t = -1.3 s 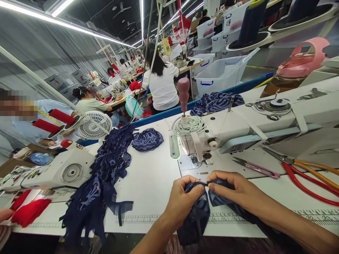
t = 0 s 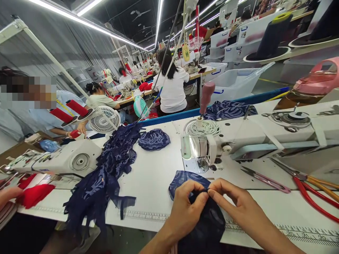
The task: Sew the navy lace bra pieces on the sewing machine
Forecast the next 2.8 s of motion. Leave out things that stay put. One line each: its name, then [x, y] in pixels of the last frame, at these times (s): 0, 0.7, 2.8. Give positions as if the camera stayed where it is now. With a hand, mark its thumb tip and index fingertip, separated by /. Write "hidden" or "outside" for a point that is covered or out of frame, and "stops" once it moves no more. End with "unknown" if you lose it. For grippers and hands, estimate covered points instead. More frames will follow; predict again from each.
pink thread snips: [268, 181] [268, 181] [232, 199]
left hand: [204, 192]/[204, 196] [210, 198]/[209, 202] [205, 195]/[206, 198]
right hand: [208, 188]/[213, 198] [212, 194]/[213, 199] [223, 201]/[235, 214]

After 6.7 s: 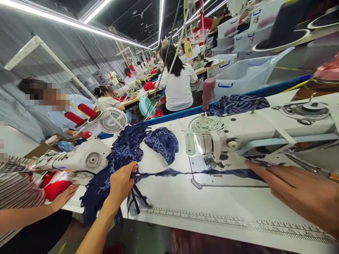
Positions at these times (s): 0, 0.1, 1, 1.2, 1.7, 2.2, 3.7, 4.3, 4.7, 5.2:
navy mesh bra band with wings: [199, 173] [200, 171] [222, 189] [226, 193] [226, 196] [227, 197] [231, 202] [227, 196] [227, 192] [226, 189]
left hand: [131, 172]/[138, 165] [136, 173]/[140, 164] [217, 193]/[222, 191] [215, 194]/[225, 191] [227, 207]/[231, 206] [229, 209]/[233, 208] [230, 213]/[234, 213] [223, 202]/[229, 198] [220, 198]/[228, 196] [219, 197]/[227, 193]

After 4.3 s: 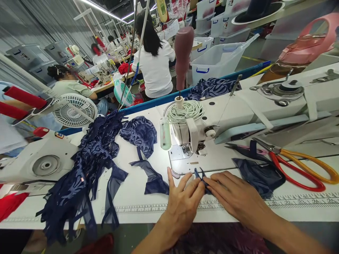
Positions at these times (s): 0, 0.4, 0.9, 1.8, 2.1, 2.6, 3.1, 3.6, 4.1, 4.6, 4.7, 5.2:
navy mesh bra band with wings: [202, 182] [202, 178] [202, 175] [201, 175] [201, 175] [201, 177] [205, 180] [202, 184] [205, 189] [200, 181] [197, 182] [196, 187]
left hand: [198, 189]/[204, 184] [196, 185]/[203, 181] [195, 184]/[202, 178] [193, 184]/[202, 179] [194, 184]/[201, 180] [194, 182]/[198, 178] [197, 186]/[200, 184] [200, 185]/[199, 192] [212, 191]/[204, 195] [199, 187]/[196, 186] [196, 183]/[194, 186] [190, 179]/[192, 186]
right hand: [214, 185]/[205, 179] [215, 182]/[205, 176] [215, 180]/[205, 174] [216, 181]/[202, 174] [215, 181]/[202, 175] [215, 182]/[202, 175] [207, 181]/[201, 168] [204, 183]/[197, 168] [204, 187]/[197, 171] [197, 179]/[195, 170] [195, 179]/[194, 174] [194, 182]/[194, 182]

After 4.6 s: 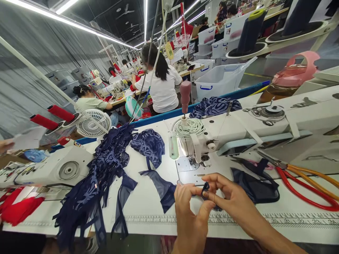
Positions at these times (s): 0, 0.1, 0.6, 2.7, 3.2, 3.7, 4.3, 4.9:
navy mesh bra band with wings: [206, 190] [204, 191] [202, 196] [195, 206] [195, 209] [191, 204] [173, 199] [180, 203]
scissors with red and orange handles: [297, 176] [297, 176] [297, 176] [241, 208] [238, 209] [267, 196] [312, 175] [312, 175]
left hand: [205, 196]/[202, 196] [202, 192]/[200, 196] [197, 188]/[199, 196] [205, 194]/[201, 199] [206, 197]/[200, 201] [193, 186]/[191, 195] [156, 179]/[159, 181] [184, 189]/[188, 195]
right hand: [203, 188]/[201, 180] [201, 188]/[200, 184] [200, 190]/[200, 191] [238, 220]/[234, 204] [227, 219]/[236, 218] unknown

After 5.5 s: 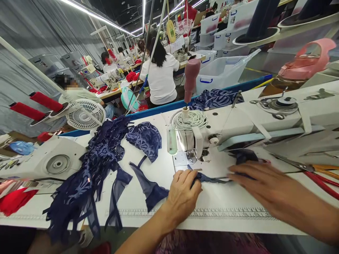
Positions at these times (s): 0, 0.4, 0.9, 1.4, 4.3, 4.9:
navy mesh bra band with wings: [201, 178] [199, 180] [200, 182] [202, 180] [200, 189] [199, 190]
scissors with red and orange handles: [314, 172] [314, 172] [314, 172] [314, 172] [228, 196] [220, 195]
left hand: [200, 186]/[200, 184] [196, 192]/[202, 185] [196, 193]/[200, 191] [201, 195]/[202, 186] [196, 180]/[193, 184] [197, 177]/[194, 185]

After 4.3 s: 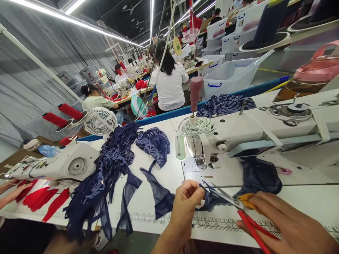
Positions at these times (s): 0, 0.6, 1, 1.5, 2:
scissors with red and orange handles: [245, 208] [234, 206] [235, 207] [235, 207] hidden
right hand: [244, 215]/[246, 200] [227, 211]/[228, 199] [228, 213]/[229, 202] [228, 216]/[228, 210] unknown

